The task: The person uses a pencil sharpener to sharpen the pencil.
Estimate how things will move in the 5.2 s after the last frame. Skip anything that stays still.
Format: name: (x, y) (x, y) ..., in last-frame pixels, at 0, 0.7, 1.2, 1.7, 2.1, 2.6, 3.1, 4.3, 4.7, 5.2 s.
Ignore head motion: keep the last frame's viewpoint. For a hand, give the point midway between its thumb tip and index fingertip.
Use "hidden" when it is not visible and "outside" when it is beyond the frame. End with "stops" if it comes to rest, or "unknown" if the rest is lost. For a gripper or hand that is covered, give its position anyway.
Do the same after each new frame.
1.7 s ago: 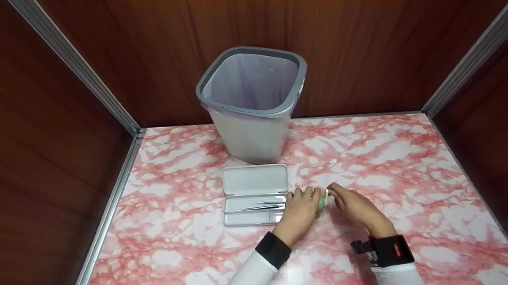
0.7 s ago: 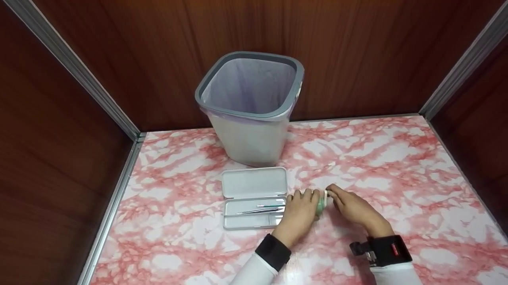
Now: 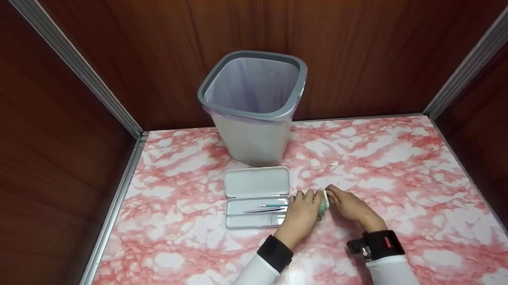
right hand: (329, 191) (330, 201) (330, 207) (333, 218) (335, 218) (335, 212) (335, 204) (332, 186) (329, 191) (330, 202)

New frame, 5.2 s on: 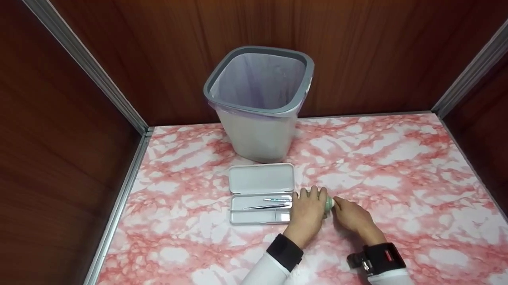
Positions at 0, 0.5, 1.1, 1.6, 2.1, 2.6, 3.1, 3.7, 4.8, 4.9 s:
right hand: (335, 199) (337, 212) (340, 214) (342, 206) (341, 193) (338, 184) (336, 183) (334, 197) (340, 215) (341, 215)

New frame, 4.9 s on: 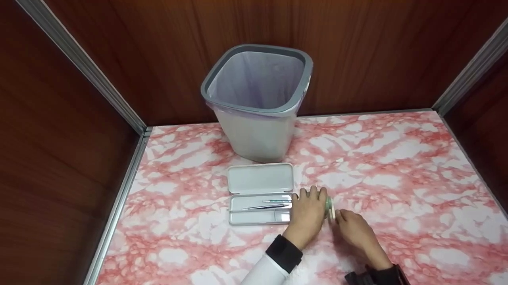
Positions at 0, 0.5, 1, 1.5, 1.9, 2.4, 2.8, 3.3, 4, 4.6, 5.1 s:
right hand: (341, 215) (341, 199) (339, 186) (337, 185) (334, 192) (339, 207) (342, 214) (342, 206) (342, 193) (340, 186) (337, 184)

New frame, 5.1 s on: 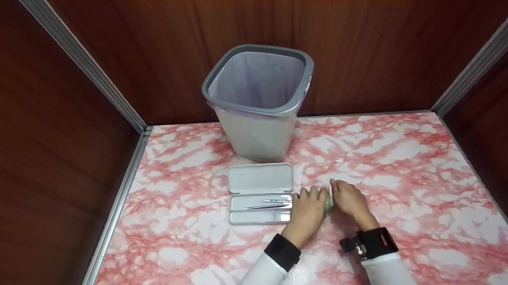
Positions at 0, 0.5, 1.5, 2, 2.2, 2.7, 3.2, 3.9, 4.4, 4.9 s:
right hand: (336, 184) (334, 196) (341, 211) (341, 202) (341, 199) (342, 192) (337, 184) (334, 193) (336, 201) (338, 191)

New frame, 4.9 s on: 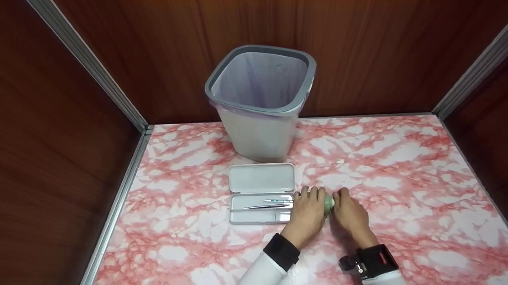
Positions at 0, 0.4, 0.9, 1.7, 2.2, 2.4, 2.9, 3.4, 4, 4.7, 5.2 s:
green and cream hand-crank pencil sharpener: (323, 203) (320, 203) (312, 206) stops
teal pencil: (287, 201) (287, 201) (295, 203) (297, 203) (295, 202) (295, 203) (295, 203) (295, 203) (293, 203) (260, 202) (266, 200)
left hand: (327, 198) (326, 196) (301, 198) (304, 200) (303, 200) (302, 200) (302, 200) (301, 201) (297, 202) (262, 200) (266, 199)
right hand: (339, 192) (334, 183) (305, 197) stops

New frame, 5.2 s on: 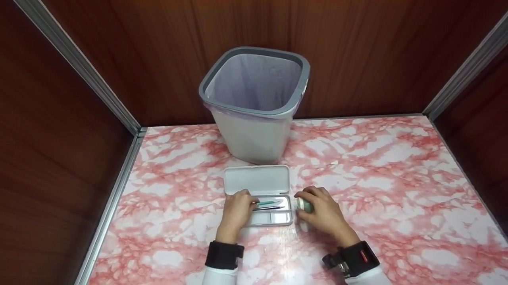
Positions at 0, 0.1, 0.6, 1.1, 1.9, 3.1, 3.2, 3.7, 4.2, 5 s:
teal pencil: (261, 203) (263, 203) (264, 204) (257, 206) (252, 206) (242, 200) stops
open light gray pencil case: (257, 196) (257, 196) (257, 196) (257, 196) (255, 195) (240, 191) stops
left hand: (262, 202) (265, 201) (268, 201) (279, 200) (296, 207) (307, 198) (308, 200) stops
right hand: (301, 200) (301, 200) (301, 201) (300, 201) (304, 201) (317, 198) (317, 199) stops

